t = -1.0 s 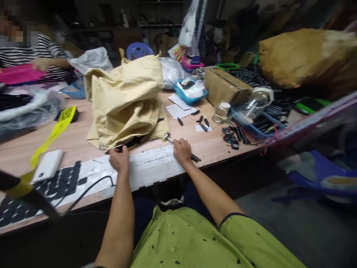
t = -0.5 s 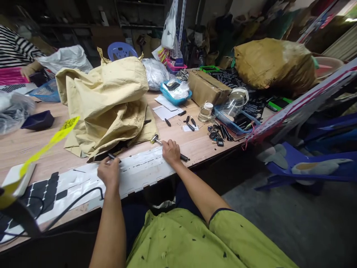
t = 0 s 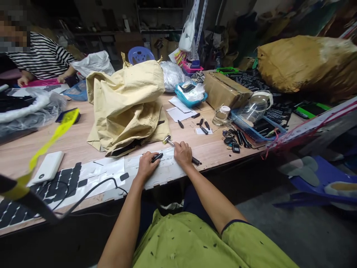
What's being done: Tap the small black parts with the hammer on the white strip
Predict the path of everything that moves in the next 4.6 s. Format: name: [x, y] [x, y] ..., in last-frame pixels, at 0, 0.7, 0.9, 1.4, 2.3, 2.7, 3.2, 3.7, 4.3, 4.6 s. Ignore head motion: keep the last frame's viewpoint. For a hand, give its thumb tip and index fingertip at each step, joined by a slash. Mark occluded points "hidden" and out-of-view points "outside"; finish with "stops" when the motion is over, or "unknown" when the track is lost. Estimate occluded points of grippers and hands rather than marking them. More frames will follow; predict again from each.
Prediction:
small hammer with black grip: [182, 151] [177, 159] [175, 161] [176, 159] [182, 148] [184, 150] [183, 149] [181, 149] [180, 151] [179, 150]
small black part: [157, 157] [160, 156] [159, 156] [160, 156] [160, 158] [161, 160] [160, 161] [179, 192] hidden hidden
left hand: [157, 159]/[159, 155] [159, 158]/[161, 155] [159, 158]/[161, 154] [159, 158]/[161, 154] [159, 158]/[160, 159] [159, 158]/[159, 164] [159, 158]/[158, 165] [175, 192]/[174, 190] [166, 135]/[168, 133] [155, 128]/[158, 124]
right hand: [175, 147]/[174, 144] [176, 157]/[170, 154] [173, 160]/[168, 157] [175, 159]/[169, 155] [177, 146]/[175, 144] [178, 146]/[177, 145] [178, 147]/[176, 146] [175, 146]/[175, 146] [173, 147]/[173, 147] [172, 147]/[171, 147]

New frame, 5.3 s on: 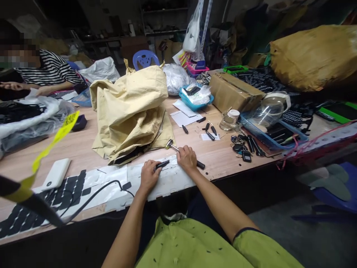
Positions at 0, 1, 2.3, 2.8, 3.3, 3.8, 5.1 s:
small hammer with black grip: [185, 154] [178, 171] [187, 152] [186, 154] [186, 154] [185, 153] [178, 178]
pale yellow cloth sack: [131, 113] [131, 113] [131, 113] [132, 113] [131, 102] [132, 110] [130, 113]
left hand: [158, 168]/[161, 164] [161, 166]/[163, 164] [185, 207]/[183, 199] [127, 157]/[121, 153] [120, 138]/[121, 134] [141, 157]/[132, 151] [162, 174]/[163, 170]
right hand: [178, 152]/[177, 152] [177, 169]/[169, 163] [180, 149]/[178, 146] [179, 150]/[177, 146] [179, 150]/[177, 147] [178, 150]/[177, 147] [176, 178]/[168, 171]

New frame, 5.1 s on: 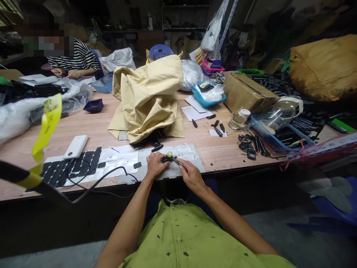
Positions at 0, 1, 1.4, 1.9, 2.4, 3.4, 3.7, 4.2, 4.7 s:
small hammer with black grip: [182, 167] [185, 168] [194, 148] [193, 147] [193, 147] [183, 165] [180, 168] [185, 159] [192, 148]
small black part: [157, 148] [157, 148] [157, 148] [157, 148] [157, 147] [165, 159] [165, 159] [166, 159] [168, 163]
left hand: [168, 162]/[168, 158] [168, 162]/[169, 158] [167, 160]/[166, 159] [182, 195]/[181, 187] [156, 149]/[153, 147] [166, 161]/[166, 158] [166, 161]/[166, 159] [165, 162]/[165, 160] [170, 166]/[169, 164]
right hand: [180, 166]/[174, 159] [185, 165]/[177, 158] [189, 144]/[185, 139] [187, 144]/[185, 139] [187, 144]/[185, 140] [181, 164]/[174, 159] [179, 167]/[172, 161] [184, 158]/[178, 152] [186, 144]/[184, 140]

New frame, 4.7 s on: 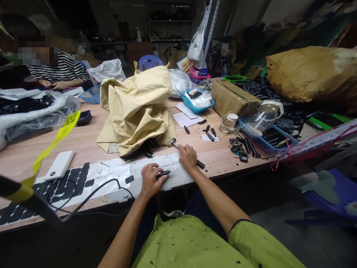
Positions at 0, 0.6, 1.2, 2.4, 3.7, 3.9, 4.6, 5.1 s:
small hammer with black grip: [186, 154] [186, 154] [184, 153] [176, 173] [190, 152] stops
small black part: [148, 154] [148, 154] [154, 161] [159, 167] [161, 166] [160, 166] [160, 166] hidden
left hand: [165, 176]/[164, 174] [156, 163]/[155, 163] [152, 167]/[149, 168] [159, 168]/[159, 167] [161, 167]/[161, 169] [160, 167]/[160, 170] [159, 166]/[158, 171] [178, 204]/[176, 201]
right hand: [181, 150]/[177, 146] [179, 150]/[177, 146] [178, 150]/[176, 146] [174, 173]/[166, 166] [185, 147]/[182, 142] [185, 146]/[182, 142] [181, 148]/[178, 143] [180, 148]/[179, 146]

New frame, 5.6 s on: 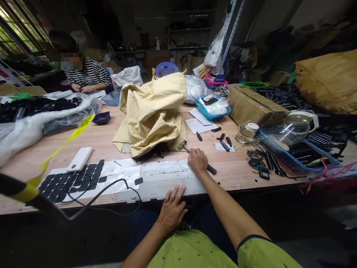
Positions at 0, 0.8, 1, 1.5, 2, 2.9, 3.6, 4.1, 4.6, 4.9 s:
small hammer with black grip: [198, 158] [197, 158] [197, 159] [196, 157] [197, 158] [186, 182] [200, 164] stops
small black part: hidden hidden hidden [156, 161] [169, 172] [170, 172] [171, 172] hidden hidden hidden
small black part: hidden hidden hidden hidden [153, 164] [153, 164] [153, 164] [153, 164] [152, 163] [170, 170]
left hand: [184, 209]/[184, 207] [151, 157]/[151, 153] [146, 155]/[146, 153] [154, 162]/[156, 160] [169, 174]/[169, 171] [171, 173]/[172, 171] [171, 173]/[171, 172] [188, 210]/[188, 199] [151, 165]/[151, 163] [167, 173]/[168, 169]
right hand: [191, 154]/[190, 152] [190, 154]/[189, 153] [190, 154]/[189, 152] [189, 153]/[189, 152] [190, 153]/[189, 151] [183, 181]/[175, 171] [193, 158]/[189, 152] stops

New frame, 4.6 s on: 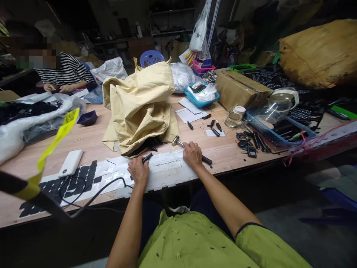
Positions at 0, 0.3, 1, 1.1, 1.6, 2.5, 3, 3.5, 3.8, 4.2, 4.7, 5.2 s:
small hammer with black grip: [192, 151] [192, 151] [181, 168] [181, 169] [182, 169] [183, 168] [194, 149] [192, 148] stops
small black part: [147, 158] [165, 162] [165, 162] [165, 162] [165, 163] [166, 163] [167, 163] [184, 196] hidden hidden hidden hidden
small black part: hidden hidden hidden hidden [154, 148] [154, 148] [154, 148] [154, 148] [154, 148] [151, 147] [162, 161] [166, 164]
left hand: [146, 160]/[146, 158] [163, 165]/[164, 162] [165, 164]/[167, 160] [165, 164]/[167, 161] [165, 164]/[167, 160] [165, 164]/[167, 162] [164, 165]/[165, 162] [179, 194]/[180, 191] [185, 204]/[184, 193] [154, 147]/[146, 145] [161, 164]/[162, 160] [167, 166]/[168, 163]
right hand: [185, 148]/[182, 144] [185, 148]/[182, 145] [179, 167]/[172, 160] [179, 169]/[171, 162] [180, 169]/[172, 162] [182, 167]/[174, 160] [187, 145]/[182, 139] stops

